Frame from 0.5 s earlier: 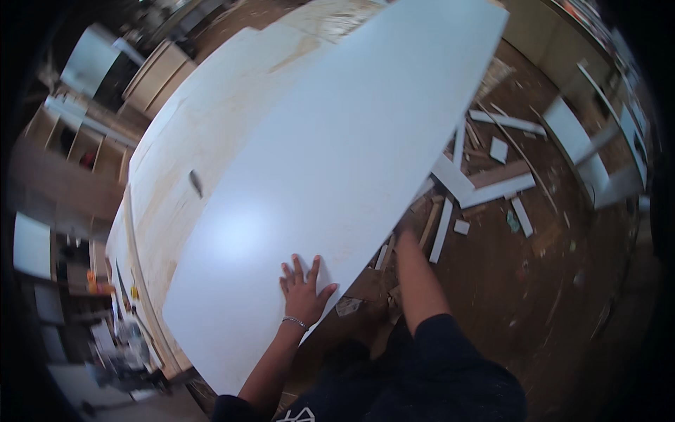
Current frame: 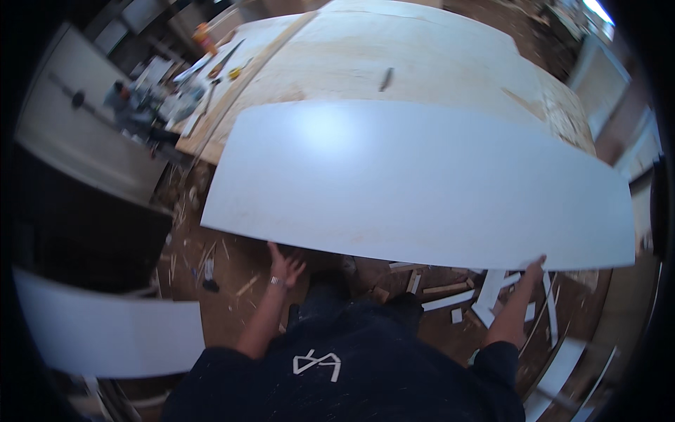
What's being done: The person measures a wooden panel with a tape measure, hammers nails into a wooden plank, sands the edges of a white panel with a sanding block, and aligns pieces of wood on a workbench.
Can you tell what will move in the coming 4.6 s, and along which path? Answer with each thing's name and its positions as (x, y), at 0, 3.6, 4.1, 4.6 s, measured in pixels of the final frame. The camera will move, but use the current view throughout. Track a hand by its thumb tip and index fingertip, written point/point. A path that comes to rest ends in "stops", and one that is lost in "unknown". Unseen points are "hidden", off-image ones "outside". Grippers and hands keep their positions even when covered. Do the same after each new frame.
long white laminated panel: (411, 179) (388, 172) (378, 157) (383, 149)
left hand: (269, 243)/(289, 248) (261, 180)/(264, 201) (265, 172)/(267, 194) (267, 164)/(271, 184)

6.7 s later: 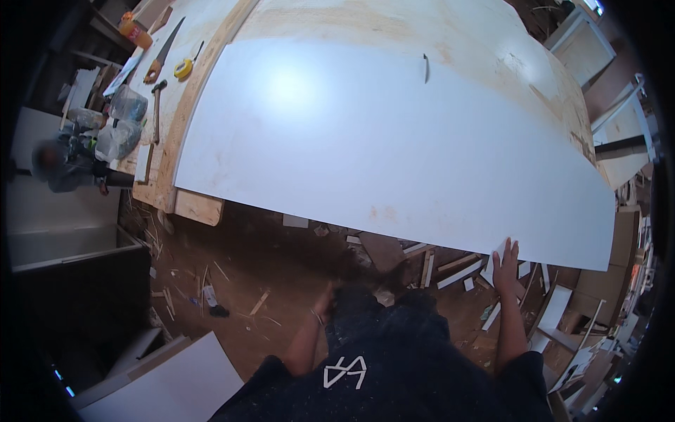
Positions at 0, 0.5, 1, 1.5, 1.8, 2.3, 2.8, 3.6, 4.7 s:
long white laminated panel: (395, 148) (456, 154) (440, 142) (451, 115) (455, 104) (448, 105) (467, 90) (462, 69) (470, 60)
left hand: (332, 284)/(344, 289) (309, 150)/(288, 130) (317, 133)/(297, 113) unknown
right hand: (496, 254)/(510, 238) (475, 254)/(485, 225) (477, 242)/(489, 212) (484, 208)/(493, 178) (487, 196)/(496, 165) (480, 192)/(489, 161) (485, 167)/(493, 136) (485, 141)/(491, 112) (485, 126)/(490, 100)

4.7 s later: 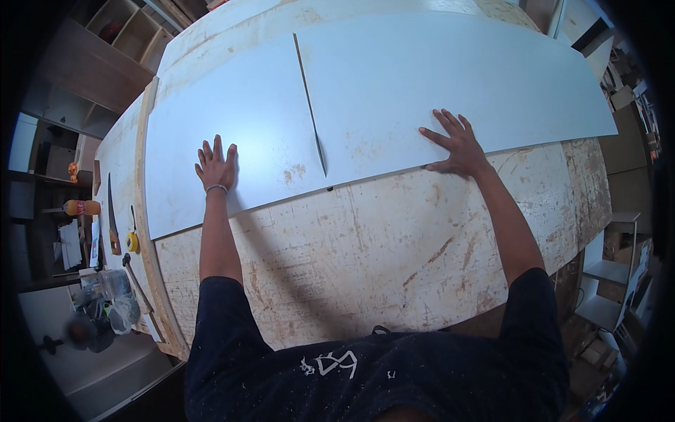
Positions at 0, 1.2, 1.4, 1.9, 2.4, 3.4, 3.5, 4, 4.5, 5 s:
long white laminated panel: (369, 100) (453, 59) (453, 54) (471, 69) stops
shorter white panel piece: hidden (227, 101) (226, 98) (206, 104) (209, 96) (152, 327) (169, 362) outside outside outside
right hand: (430, 168)/(423, 129) (459, 134)/(456, 102) (464, 134)/(460, 106) (301, 51)/(316, 49) (255, 8)/(276, 13) (332, 281)/(320, 248) (251, 366)/(246, 341) outside outside outside

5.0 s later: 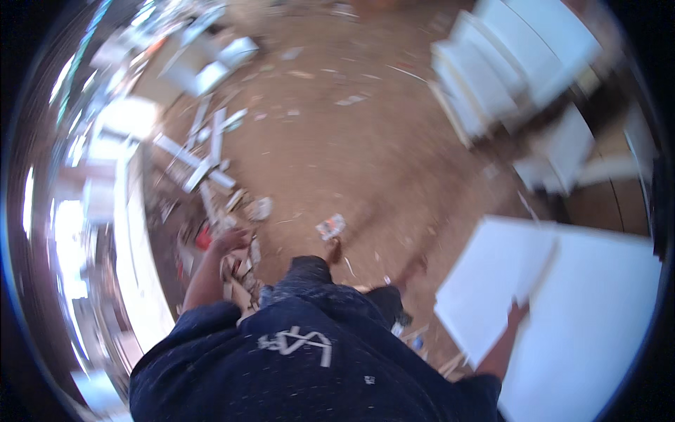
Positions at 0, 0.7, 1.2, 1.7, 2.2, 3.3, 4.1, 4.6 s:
long white laminated panel: (136, 257) (136, 257) (136, 257) (136, 257) (136, 257) (159, 183) (190, 243) (187, 258)
shorter white panel piece: (494, 285) hidden hidden hidden (486, 305) stops
left hand: (248, 242)/(251, 236) (272, 270)/(288, 278) (192, 202)/(199, 205) (181, 179)/(185, 182) (152, 173)/(155, 173) (143, 168)/(148, 171) (171, 248)/(177, 250) (193, 296)/(198, 296)
right hand: (512, 300)/(527, 299) (338, 203)/(345, 210) (227, 151)/(234, 162) (154, 127)/(156, 130) (135, 169)/(140, 172) unknown

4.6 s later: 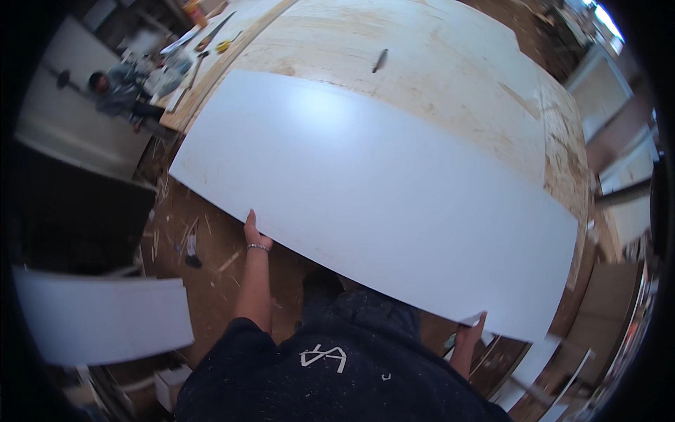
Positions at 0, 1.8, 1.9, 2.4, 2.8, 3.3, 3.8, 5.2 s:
long white laminated panel: (380, 195) (335, 168) (336, 169) (366, 152) (370, 144) (371, 131) (372, 126) (373, 123)
left hand: (252, 210)/(261, 204) (225, 175)/(238, 188) (226, 173)/(240, 185) (229, 161)/(241, 167) (235, 151)/(247, 156) (242, 139)/(253, 148) (252, 127)/(259, 144) (250, 123)/(259, 145)
right hand: (486, 314)/(479, 308) (481, 297)/(476, 292) (480, 298)/(476, 291) (485, 283)/(479, 277) (489, 272)/(483, 269) (494, 255)/(488, 256) (500, 243)/(495, 246) (485, 230)/(488, 242)

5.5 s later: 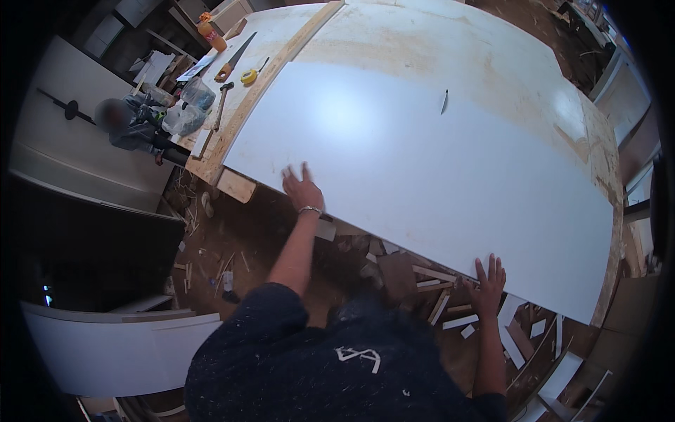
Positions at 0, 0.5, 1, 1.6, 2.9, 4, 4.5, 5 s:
long white laminated panel: (422, 174) (445, 180) (457, 163) (450, 149) (468, 150) (465, 100) (478, 115) (480, 106)
left hand: (312, 178)/(301, 166) (330, 149)/(321, 133) unknown
right hand: (469, 282)/(481, 260) (468, 281)/(481, 253) (476, 259)/(488, 231) (484, 242)/(494, 214) (481, 234)/(494, 205) (496, 179)/(506, 151) (490, 174)/(501, 147) (492, 161)/(503, 137)

